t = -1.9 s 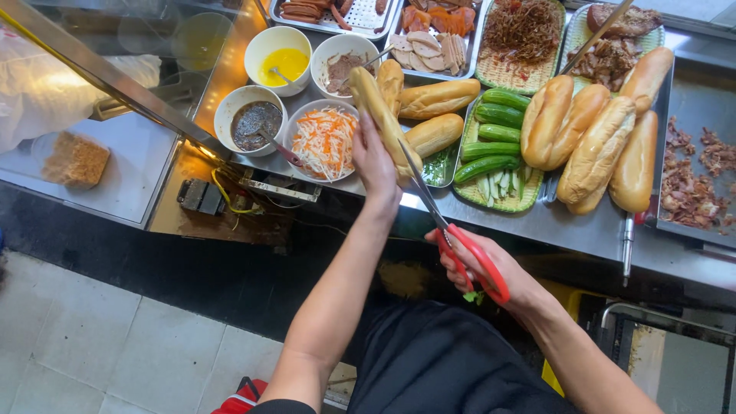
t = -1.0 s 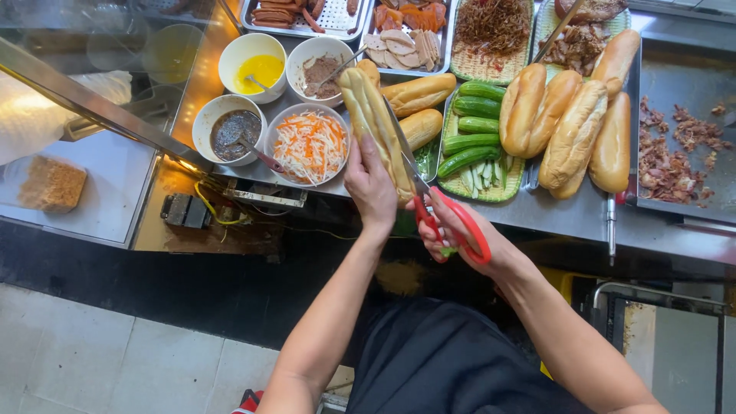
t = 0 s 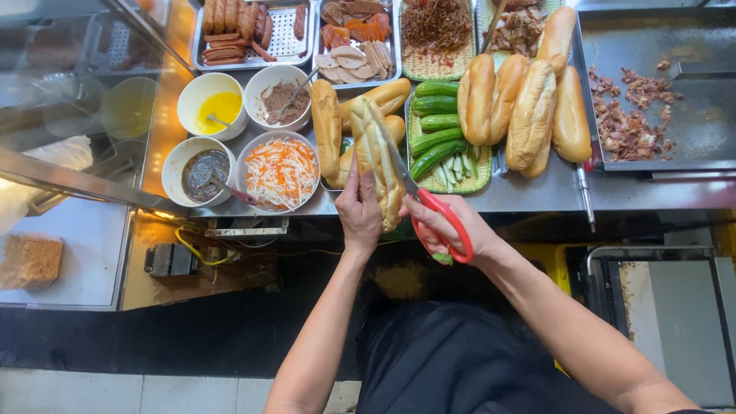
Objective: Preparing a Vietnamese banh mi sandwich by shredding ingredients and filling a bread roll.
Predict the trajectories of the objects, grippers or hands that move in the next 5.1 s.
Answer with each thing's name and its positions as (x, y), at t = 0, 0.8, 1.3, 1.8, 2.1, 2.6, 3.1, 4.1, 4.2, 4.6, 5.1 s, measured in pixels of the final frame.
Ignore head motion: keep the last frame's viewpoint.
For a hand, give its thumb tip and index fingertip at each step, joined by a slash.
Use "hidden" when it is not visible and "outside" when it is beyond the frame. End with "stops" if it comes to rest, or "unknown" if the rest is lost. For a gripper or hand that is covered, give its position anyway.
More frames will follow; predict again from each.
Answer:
slit bread roll: (378, 161) (410, 174) (390, 189) (298, 218) (260, 217) (206, 162) (180, 151) (146, 167) (150, 171) (156, 167) (167, 138)
red-handled scissors: (421, 205) (551, 181) stops
metal butter spoon: (222, 122) (222, 122) (222, 122) (222, 122) (222, 122) (222, 122) (219, 119) (214, 112) (215, 117) (221, 117) (200, 124)
left hand: (365, 168)/(351, 148) (392, 179)/(412, 176) (389, 212)/(368, 181) (288, 232)/(260, 195) (249, 234)/(251, 206) (207, 203)/(172, 150) (203, 190)/(181, 164) (186, 195)/(127, 175) (189, 196)/(131, 177) (195, 193)/(137, 170) (210, 171)/(139, 142)
right hand: (417, 201)/(404, 216) (514, 188)/(523, 169) (399, 195)/(410, 146) (313, 208)/(308, 153) (289, 215)/(265, 195) (240, 186)/(207, 119) (208, 170)/(185, 110) (204, 103)/(210, 103) (206, 108)/(213, 109) (228, 99)/(228, 110) (227, 130)/(219, 128)

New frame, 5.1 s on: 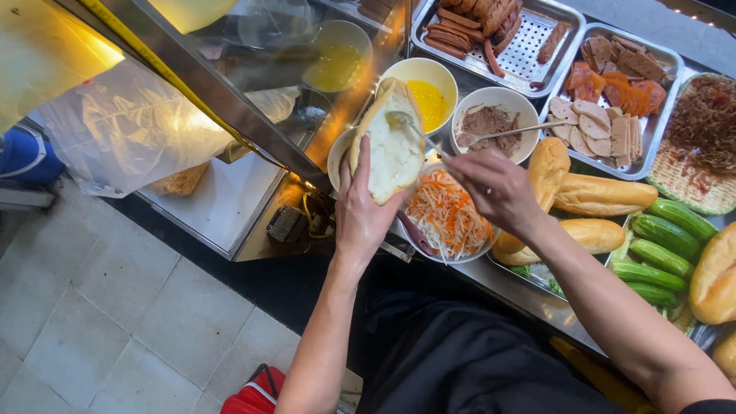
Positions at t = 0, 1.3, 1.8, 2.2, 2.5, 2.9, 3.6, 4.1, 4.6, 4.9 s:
slit bread roll: (389, 140) (372, 151) (401, 149) (407, 149) (443, 149) (426, 131) (436, 152) (434, 152) (419, 134) (437, 152)
metal butter spoon: (428, 140) (442, 123) stops
long metal pâté spoon: (512, 131) (512, 131) (522, 154) (535, 152) (499, 139) (477, 199) (502, 116) (481, 151) (482, 190) (518, 117)
left hand: (407, 194)/(362, 133) (393, 202)/(350, 150) (417, 202)/(380, 148) (420, 201)/(384, 145) (453, 202)/(417, 139) (444, 196)/(397, 131) (451, 221)/(407, 153) (449, 216)/(407, 151) (433, 203)/(389, 141) (444, 221)/(411, 162)
right hand: (461, 171)/(451, 162) (542, 116)/(568, 92) (516, 146)/(516, 144) (558, 144)/(541, 151) (534, 158)/(524, 148) (519, 213)/(506, 204) (546, 134)/(532, 129) (508, 182)/(502, 168) (526, 205)/(514, 196) (561, 120)/(542, 120)

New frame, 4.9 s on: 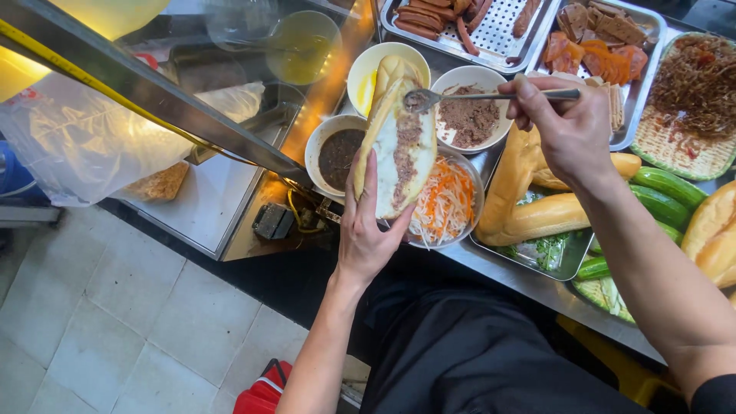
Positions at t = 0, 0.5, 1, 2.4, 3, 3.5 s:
slit bread roll: (397, 138) (431, 147) (686, 287) (717, 325) (716, 342) (691, 221)
long metal pâté spoon: (483, 97) (493, 147) stops
left hand: (414, 207)/(369, 151) (431, 220)/(396, 148) (624, 340)/(660, 263) (682, 386)/(682, 303) (674, 402)/(679, 318) (668, 267)/(683, 197)
right hand: (518, 95)/(502, 98) (509, 151)/(517, 131) outside outside outside outside

